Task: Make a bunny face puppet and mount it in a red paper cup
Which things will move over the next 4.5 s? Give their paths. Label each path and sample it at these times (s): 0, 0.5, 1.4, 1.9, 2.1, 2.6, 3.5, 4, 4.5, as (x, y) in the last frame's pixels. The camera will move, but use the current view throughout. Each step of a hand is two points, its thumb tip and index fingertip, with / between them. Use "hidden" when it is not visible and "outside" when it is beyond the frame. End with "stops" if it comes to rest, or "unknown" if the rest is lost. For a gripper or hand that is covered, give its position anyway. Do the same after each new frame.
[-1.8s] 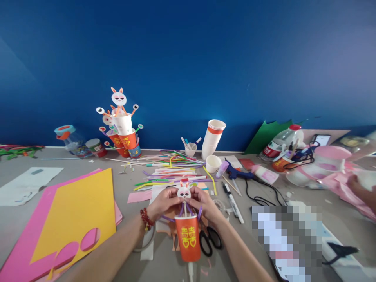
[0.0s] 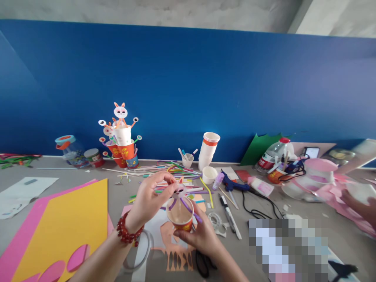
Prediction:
red paper cup with bunny puppet: (182, 216) (180, 217) (182, 216) (181, 217) (181, 217) (183, 219) (164, 205) stops
black-handled scissors: (203, 259) (203, 259) (203, 259) (203, 259) (203, 259) (203, 259) (203, 248) (231, 248) (226, 254)
left hand: (176, 183)/(177, 185) (176, 180)/(178, 182) (181, 187)/(184, 181) (182, 189)/(183, 185) (182, 189)/(183, 184) (182, 190)/(185, 188) (169, 226)/(179, 226) (169, 224)/(176, 226) (170, 228)/(177, 231)
right hand: (175, 233)/(183, 198) (172, 233)/(180, 198) (176, 228)/(181, 198) (174, 231)/(181, 198) (174, 231)/(181, 198) (177, 237)/(184, 196) (212, 257)/(214, 261) (244, 265)/(239, 249) (240, 265)/(235, 251)

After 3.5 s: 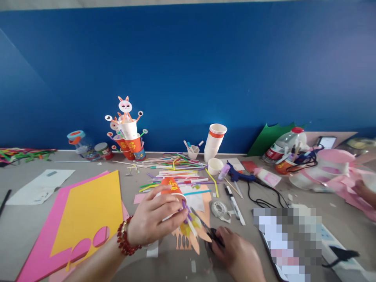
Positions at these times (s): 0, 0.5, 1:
black-handled scissors: (209, 232) (236, 235) (232, 239)
right hand: (217, 239)/(219, 243) (247, 248)/(243, 234) (244, 248)/(239, 236)

